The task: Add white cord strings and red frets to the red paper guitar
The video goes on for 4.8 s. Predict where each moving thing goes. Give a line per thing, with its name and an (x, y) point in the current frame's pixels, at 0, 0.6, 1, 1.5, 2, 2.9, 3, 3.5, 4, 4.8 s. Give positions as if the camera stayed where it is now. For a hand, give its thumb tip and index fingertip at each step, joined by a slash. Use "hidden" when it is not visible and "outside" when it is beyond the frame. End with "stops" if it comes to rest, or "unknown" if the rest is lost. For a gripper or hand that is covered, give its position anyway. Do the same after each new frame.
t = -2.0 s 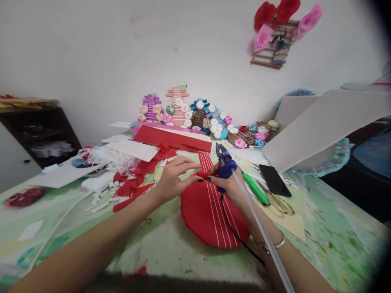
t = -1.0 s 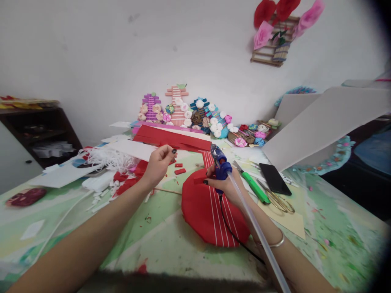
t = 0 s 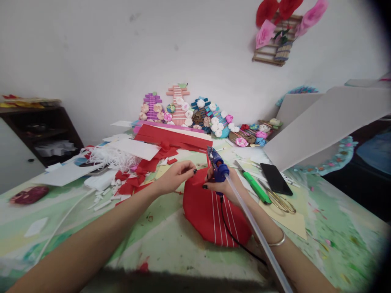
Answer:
blue hot glue gun: (219, 166) (225, 163) (217, 169) (228, 163) (224, 166) (221, 176) (223, 176) (233, 168) (228, 171) (227, 170)
small red rectangular piece: (199, 181) hidden hidden hidden (199, 176) (181, 153) (182, 153) (178, 150) (187, 156) (201, 174)
left hand: (195, 170)/(192, 175) (184, 156)/(185, 158) (181, 147)/(189, 166) (132, 128)/(157, 151) (197, 179)/(196, 175) (179, 156)/(180, 151) (180, 156)/(182, 153) (178, 154)/(179, 151) (185, 157)/(185, 154) (199, 174)/(199, 174)
right hand: (205, 186)/(211, 176) (210, 178)/(215, 168) (203, 188)/(206, 175) (212, 173)/(217, 169) (205, 179)/(211, 173) (210, 191)/(209, 191) (212, 192)/(210, 191) (226, 183)/(218, 183) (217, 183)/(215, 180) (208, 177)/(212, 178)

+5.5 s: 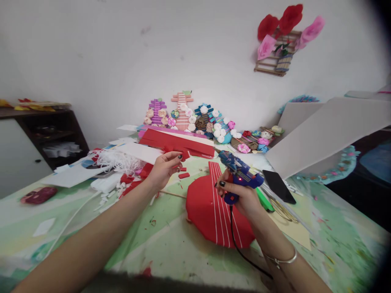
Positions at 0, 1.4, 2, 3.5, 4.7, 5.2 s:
blue hot glue gun: (240, 173) (227, 180) (227, 180) (228, 180) (226, 180) (280, 178)
small red rectangular piece: (185, 155) (193, 164) (191, 162) (193, 165) (191, 163) (189, 157)
left hand: (184, 158)/(182, 156) (191, 164)/(191, 162) (189, 162)/(189, 159) (191, 165)/(191, 163) (189, 164)/(190, 160) (185, 160)/(186, 156)
right hand: (221, 184)/(225, 180) (215, 186)/(222, 192) (215, 187)/(219, 190) (215, 186)/(223, 193) (214, 187)/(221, 190) (260, 180)/(265, 180)

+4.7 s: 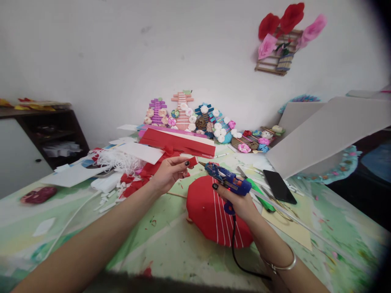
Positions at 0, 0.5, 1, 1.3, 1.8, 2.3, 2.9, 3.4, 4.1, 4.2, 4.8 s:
red paper guitar with white strings: (217, 211) (217, 211) (217, 211) (217, 211) (222, 209) (215, 158) (213, 156) (222, 160) stops
blue hot glue gun: (228, 180) (282, 178) (325, 213) (329, 218) (339, 228) stops
small red rectangular piece: (192, 163) (189, 157) (185, 153) (187, 156) (186, 156) (185, 102) (203, 105) (212, 111) stops
left hand: (190, 163)/(190, 160) (186, 160)/(186, 156) (182, 156)/(181, 153) (184, 158)/(183, 155) (185, 157)/(183, 155) (182, 100)/(180, 99) (200, 103)/(199, 100) (209, 109)/(207, 105) (211, 109)/(211, 104) stops
right hand: (215, 187)/(222, 190) (261, 180)/(266, 180) (327, 221)/(338, 227) (288, 201)/(282, 198) (227, 187)/(227, 182) (238, 153)/(232, 147) (240, 152)/(235, 146) (245, 157)/(241, 150) stops

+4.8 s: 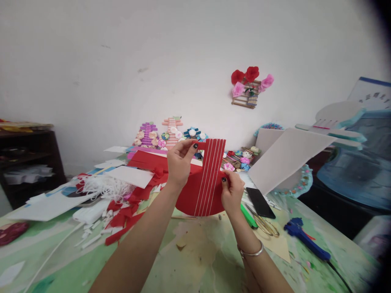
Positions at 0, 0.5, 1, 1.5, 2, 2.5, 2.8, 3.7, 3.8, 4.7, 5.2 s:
left hand: (198, 145)/(198, 141) (199, 145)/(198, 141) (200, 146)/(199, 141) (199, 145)/(199, 141) (203, 147)/(201, 142) (201, 148)/(200, 143) (201, 149)/(200, 144) stops
right hand: (226, 180)/(221, 174) (226, 180)/(221, 174) (227, 182)/(221, 174) (226, 180)/(221, 175) (219, 158)/(220, 153) (213, 151)/(214, 148) (212, 153)/(214, 148) (211, 153)/(212, 151) (211, 153)/(211, 150) (210, 154)/(211, 154) (209, 154)/(211, 155)

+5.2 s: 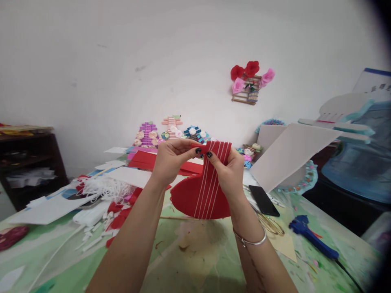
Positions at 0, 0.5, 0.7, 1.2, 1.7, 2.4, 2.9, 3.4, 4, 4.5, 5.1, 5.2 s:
left hand: (201, 150)/(200, 145) (200, 149)/(199, 144) (200, 149)/(200, 142) (197, 148)/(201, 146) (196, 149)/(201, 148) (197, 150)/(200, 148) (199, 151)/(204, 148) (211, 153)/(211, 144) stops
right hand: (210, 152)/(211, 152) (209, 151)/(210, 151) (209, 151)/(210, 149) (207, 152)/(208, 151) (207, 152)/(208, 152) (207, 152)/(210, 153) (210, 152)/(212, 149) (219, 150)/(220, 147) stops

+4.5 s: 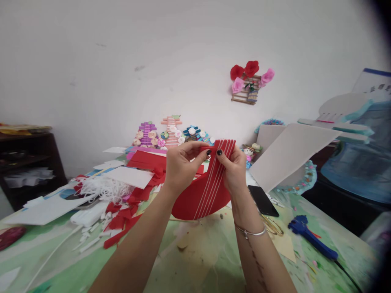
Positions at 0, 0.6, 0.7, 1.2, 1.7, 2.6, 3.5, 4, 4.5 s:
red paper guitar with white strings: (206, 190) (206, 190) (206, 190) (206, 189) (205, 190) (205, 190) (202, 187) (218, 173) (214, 176)
small red rectangular piece: (210, 149) (209, 148) (209, 148) (208, 148) (208, 149) (207, 148) (199, 142) (224, 131) (218, 135)
left hand: (210, 152)/(212, 146) (208, 151)/(210, 145) (208, 151)/(210, 145) (207, 150)/(208, 144) (208, 151)/(209, 146) (207, 151)/(210, 146) (166, 169)/(169, 166) (174, 185)/(172, 183) unknown
right hand: (217, 150)/(218, 148) (216, 150)/(217, 146) (216, 150)/(216, 146) (216, 149)/(216, 148) (216, 150)/(217, 147) (215, 150)/(216, 148) (212, 160)/(214, 153) (231, 156)/(234, 151) (225, 158)/(228, 153)

